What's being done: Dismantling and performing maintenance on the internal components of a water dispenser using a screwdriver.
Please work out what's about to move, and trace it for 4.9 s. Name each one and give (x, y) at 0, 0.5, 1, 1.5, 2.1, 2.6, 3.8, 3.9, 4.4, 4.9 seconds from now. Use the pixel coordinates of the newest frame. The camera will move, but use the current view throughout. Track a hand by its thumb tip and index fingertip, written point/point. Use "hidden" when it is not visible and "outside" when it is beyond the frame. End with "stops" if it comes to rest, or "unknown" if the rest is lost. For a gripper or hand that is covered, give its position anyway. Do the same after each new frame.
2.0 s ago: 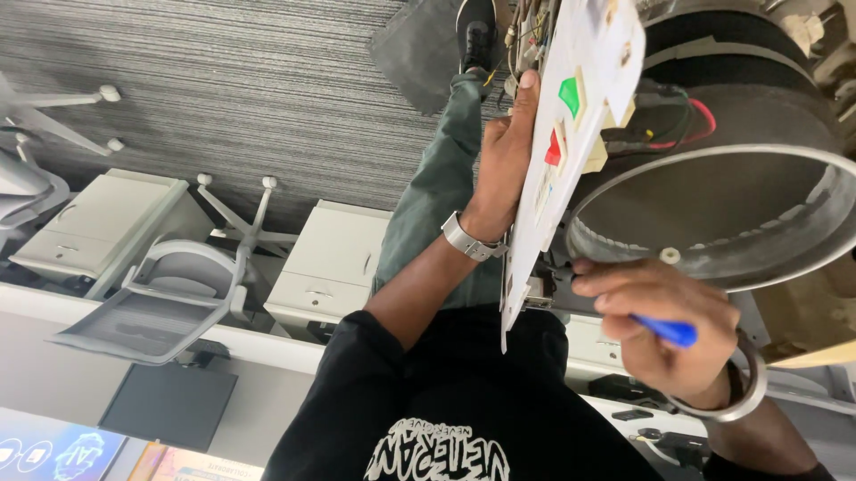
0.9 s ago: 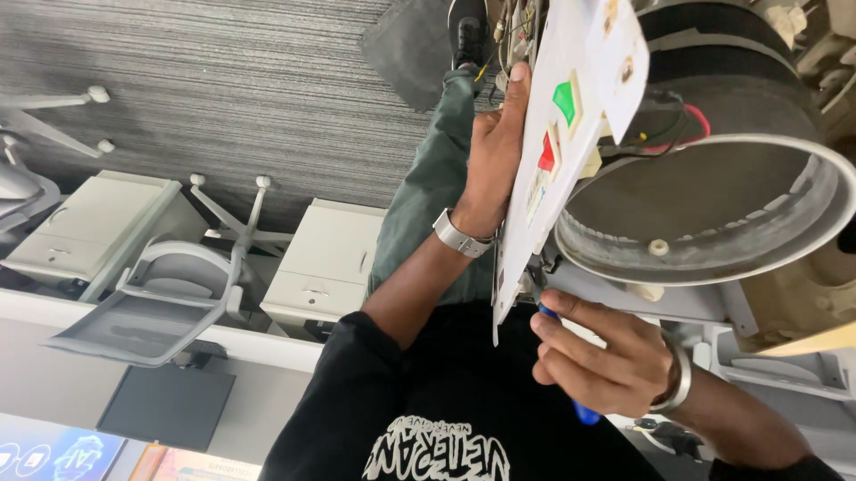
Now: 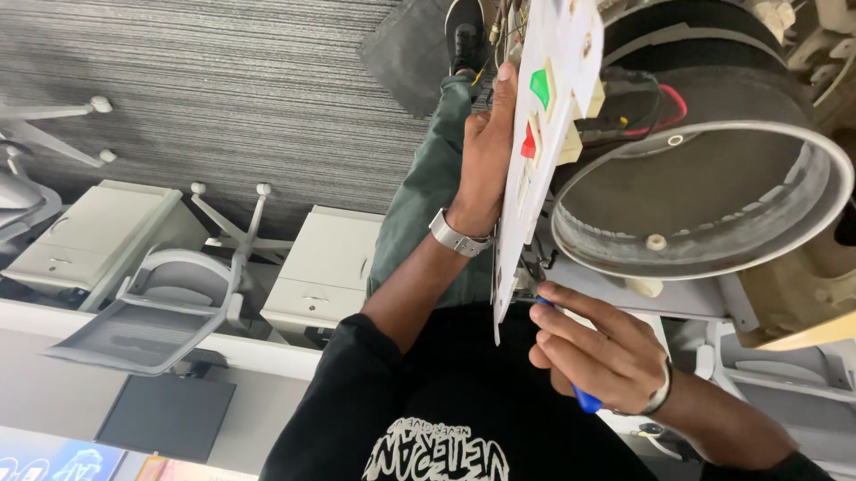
blue-handled screwdriver: (555, 329) (570, 328) (602, 318) (602, 367) (566, 365) (509, 329) (611, 365) (603, 351) (576, 320) (543, 346)
left hand: (506, 75)/(545, 123) (503, 77)/(545, 121) (507, 77)/(546, 126) (506, 79)/(535, 130) (460, 108)/(463, 130) (421, 146)/(419, 164) (490, 131)/(511, 138) (487, 130)/(510, 135) (503, 106)/(515, 136) (510, 92)/(543, 132)
right hand: (533, 343)/(552, 329) (550, 331)/(562, 319) (599, 342)/(614, 317) (611, 389)/(625, 378) (560, 385)/(565, 375) (491, 333)/(512, 343) (639, 415)/(642, 373) (632, 393)/(632, 355) (575, 314)/(581, 313) (530, 348)/(545, 337)

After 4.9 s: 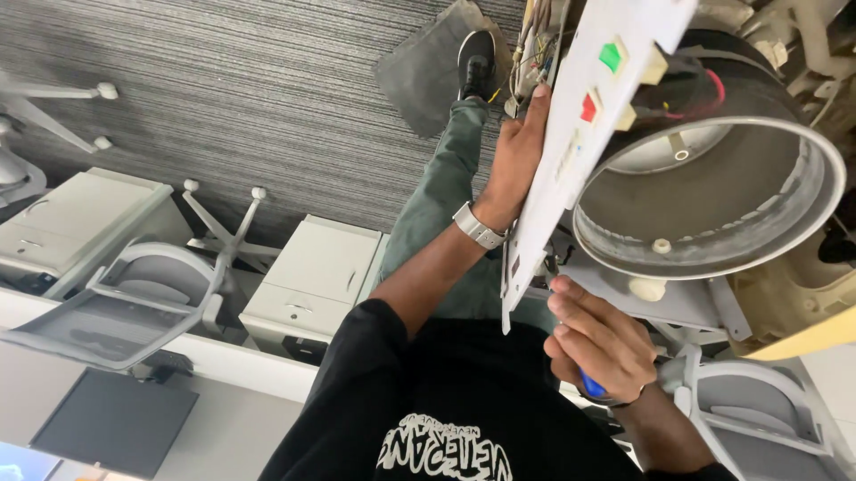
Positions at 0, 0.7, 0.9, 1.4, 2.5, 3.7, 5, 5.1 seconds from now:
blue-handled screwdriver: (571, 327) (616, 280) (579, 318) (598, 284) (613, 294) (613, 312) (693, 310) (702, 307)
left hand: (543, 92)/(569, 134) (536, 99)/(562, 146) (540, 102)/(561, 152) (531, 95)/(561, 135) (532, 94)/(561, 143) (534, 100)/(563, 133) (535, 99)/(557, 152) (536, 91)/(562, 142)
right hand: (557, 329)/(572, 319) (616, 288)/(629, 278) (576, 330)/(588, 322) (576, 278)/(587, 273) (595, 290)/(610, 286) (610, 305)/(630, 299) (700, 304)/(711, 296) (717, 340)/(714, 316)

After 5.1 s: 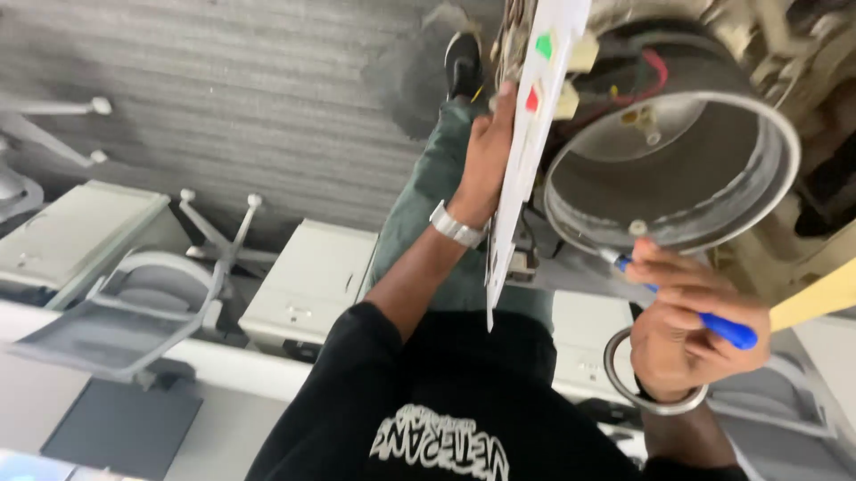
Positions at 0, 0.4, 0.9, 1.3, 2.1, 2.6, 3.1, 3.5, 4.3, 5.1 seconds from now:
blue-handled screwdriver: (662, 289) (603, 290) (570, 297) (536, 306) (600, 282) (619, 287) (685, 329) (625, 308) (603, 307) (597, 323)
left hand: (504, 90)/(532, 138) (506, 97)/(528, 149) (507, 99)/(531, 153) (505, 101)/(536, 142) (501, 103)/(530, 142) (501, 99)/(526, 146) (502, 94)/(533, 134) (499, 124)/(512, 140) (455, 134)/(452, 124) (503, 133)/(509, 113)
right hand: (676, 319)/(675, 297) (637, 309)/(626, 286) (571, 311)/(572, 296) (509, 321)/(527, 313) (606, 293)/(607, 280) (632, 302)/(638, 285) (775, 351)/(722, 335) (601, 294)/(603, 295) (581, 264)/(586, 270) (581, 284)/(594, 277)

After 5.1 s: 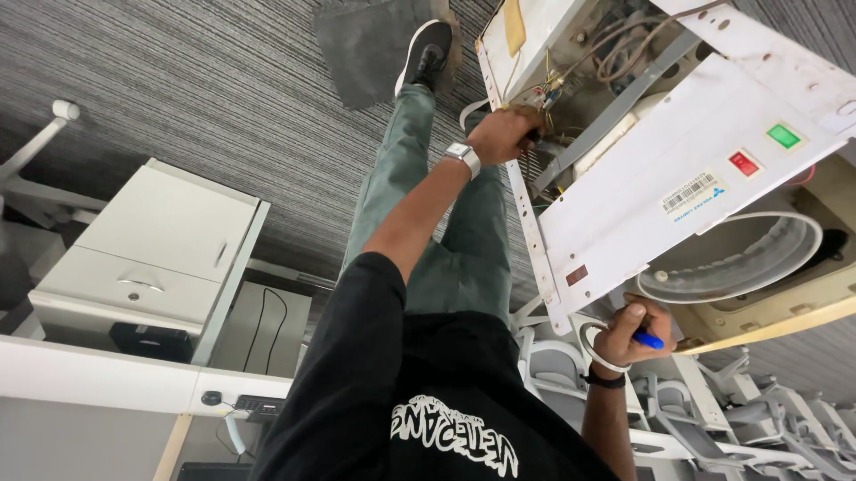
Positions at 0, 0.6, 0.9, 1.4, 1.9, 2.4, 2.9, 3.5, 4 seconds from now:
blue-handled screwdriver: (642, 337) (643, 340) (646, 342) (643, 337) (647, 338) (662, 341) (656, 350) (842, 324) (852, 196)
left hand: (526, 146)/(539, 130) (529, 148)/(546, 129) (525, 137)/(541, 126) (670, 87)/(667, 73) (678, 88)/(671, 95) (673, 100)/(668, 120) (625, 102)/(628, 118) (796, 127)/(748, 51) (795, 147)/(766, 45)
right hand: (640, 306)/(632, 299) (647, 315)/(637, 298) (647, 316)/(635, 299) (644, 312)/(632, 294) (649, 313)/(636, 293) (661, 324)/(649, 300) (658, 322)/(649, 309) (833, 286)/(852, 285) (841, 167)/outside

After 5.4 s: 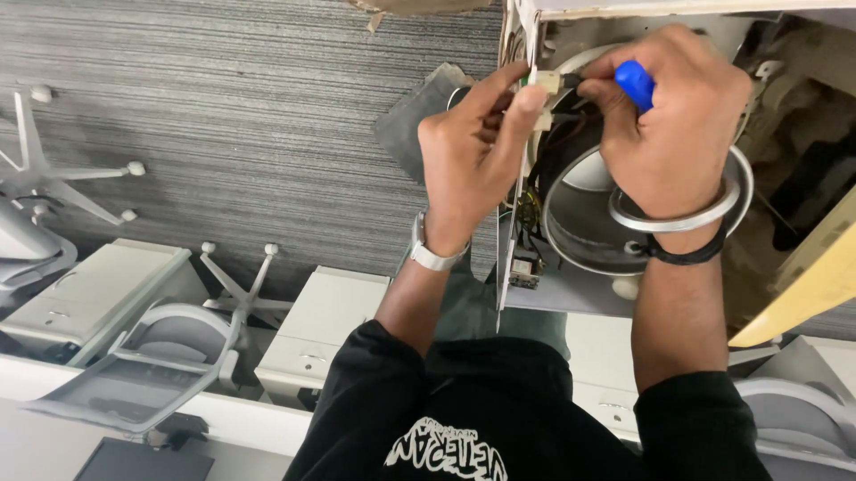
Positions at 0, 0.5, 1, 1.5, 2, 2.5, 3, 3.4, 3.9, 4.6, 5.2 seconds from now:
blue-handled screwdriver: (635, 87) (582, 148) (586, 169) (588, 178) (592, 157) (595, 163) (600, 171) (592, 183) (584, 149) (584, 115) (616, 111)
left hand: (532, 85)/(521, 66) (552, 150)/(547, 107) (534, 142)/(542, 109) (534, 145)/(544, 110) (500, 142)/(485, 94) (514, 139)/(511, 102) (516, 148)/(515, 112) (516, 157)/(514, 115) (542, 170)/(507, 68) (537, 180)/(517, 131) (534, 182)/(520, 129)
right hand: (607, 90)/(610, 81) (587, 125)/(573, 108) (594, 146)/(587, 131) (588, 144)/(583, 133) (594, 128)/(572, 120) (568, 149)/(554, 122) (585, 142)/(561, 126) (563, 133)/(554, 126) (552, 131)/(557, 110) (534, 127)/(536, 108) (563, 118)/(550, 104)

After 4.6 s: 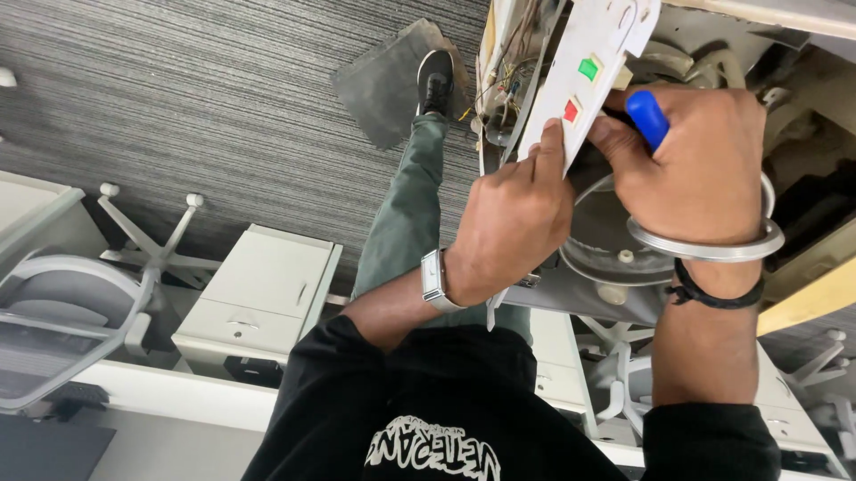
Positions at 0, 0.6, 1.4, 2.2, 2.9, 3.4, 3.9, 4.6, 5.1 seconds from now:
blue-handled screwdriver: (647, 120) (686, 122) (649, 189) (662, 233) (747, 283) (792, 309) (725, 342) (793, 356) (832, 398)
left hand: (561, 178)/(550, 120) (560, 180)/(558, 119) (557, 176)/(563, 127) (557, 186)/(559, 138) (551, 172)/(555, 127) (637, 188)/(628, 147) (696, 145)/(682, 143) (600, 151)/(598, 147) (570, 122)/(566, 121)
right hand: (586, 123)/(592, 102) (621, 118)/(610, 100) (636, 137)/(639, 116) (657, 151)/(644, 166) unknown

